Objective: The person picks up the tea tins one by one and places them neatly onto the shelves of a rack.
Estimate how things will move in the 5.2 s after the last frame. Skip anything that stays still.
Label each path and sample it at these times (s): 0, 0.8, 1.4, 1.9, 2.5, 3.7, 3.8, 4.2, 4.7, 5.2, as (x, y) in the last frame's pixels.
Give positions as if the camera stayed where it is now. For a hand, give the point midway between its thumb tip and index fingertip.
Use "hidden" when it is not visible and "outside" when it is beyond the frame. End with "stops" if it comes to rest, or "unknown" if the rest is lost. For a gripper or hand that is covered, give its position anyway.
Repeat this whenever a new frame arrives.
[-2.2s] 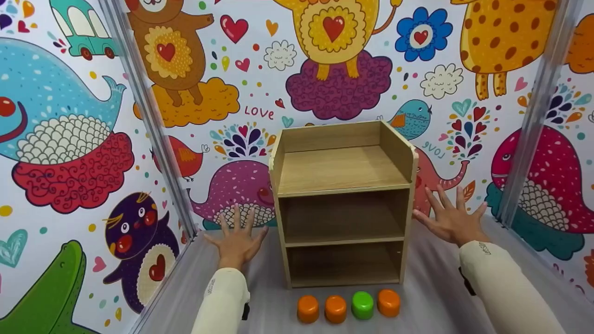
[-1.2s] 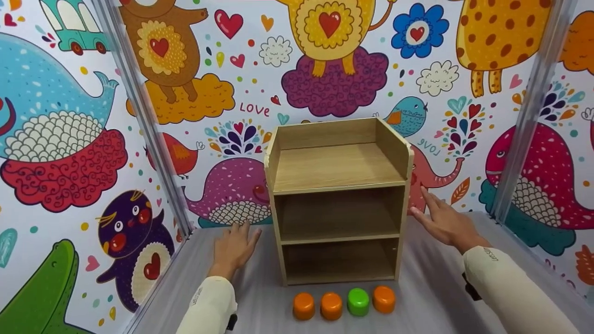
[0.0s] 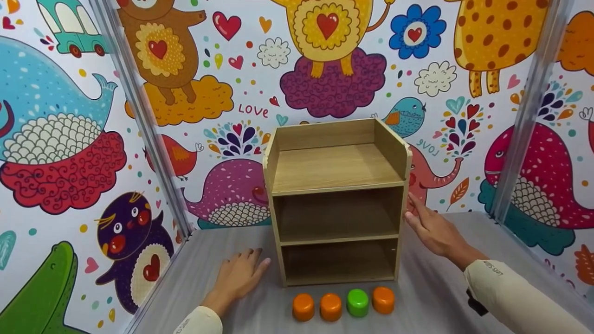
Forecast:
left hand: (265, 259) (276, 282) (296, 292) (311, 299) (319, 301) (316, 307) stops
right hand: (406, 208) (393, 211) (391, 212) (388, 212) (387, 214) (386, 219) stops

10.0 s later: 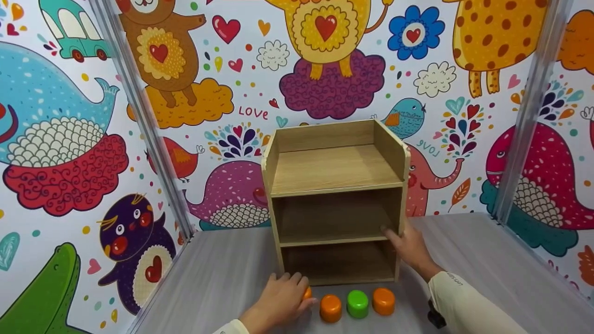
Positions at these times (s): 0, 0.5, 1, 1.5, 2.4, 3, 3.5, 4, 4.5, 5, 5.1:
orange tea tin: (304, 294) (304, 291) (304, 289) (304, 287) (308, 285) (309, 280) (308, 276) (307, 271) (304, 262) (301, 253) (300, 250)
left hand: (311, 300) (310, 295) (310, 292) (311, 291) (316, 288) (316, 284) (315, 280) (314, 275) (311, 265) (306, 257) (305, 255)

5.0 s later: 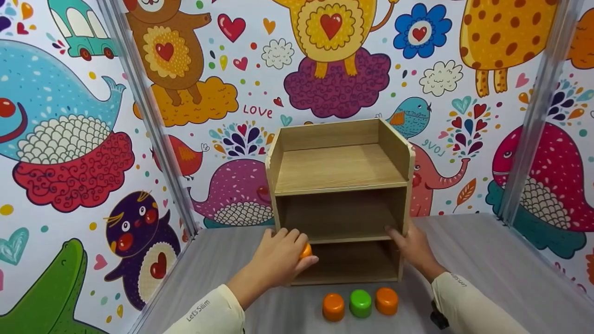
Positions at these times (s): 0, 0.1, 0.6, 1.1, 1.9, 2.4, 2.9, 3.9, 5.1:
orange tea tin: (304, 251) (304, 248) (301, 242) (298, 233) (295, 216) (296, 203) (301, 183) (295, 162) (296, 169)
left hand: (310, 256) (309, 253) (306, 245) (304, 237) (300, 221) (302, 207) (306, 188) (299, 168) (301, 172)

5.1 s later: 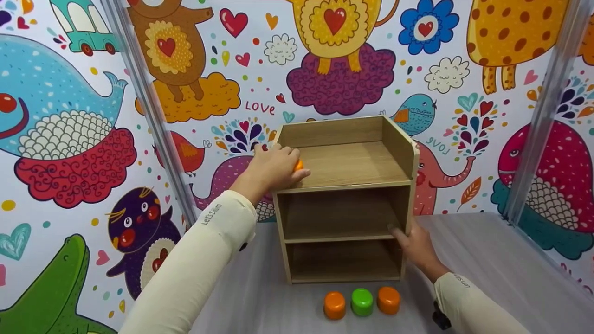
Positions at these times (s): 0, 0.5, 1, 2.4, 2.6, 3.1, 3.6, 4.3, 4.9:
left hand: (302, 169) (303, 174) (302, 174) (304, 167) (307, 166) (315, 177) (325, 201) (328, 239) (338, 266)

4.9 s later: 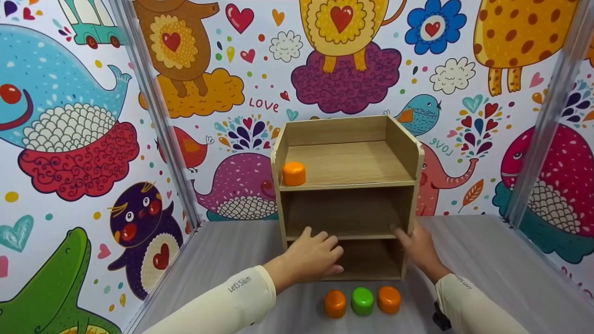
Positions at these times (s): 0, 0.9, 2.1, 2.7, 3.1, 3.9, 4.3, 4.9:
left hand: (339, 265) (343, 288) (345, 306) (345, 316) (347, 317) (345, 318) (345, 316) (345, 308)

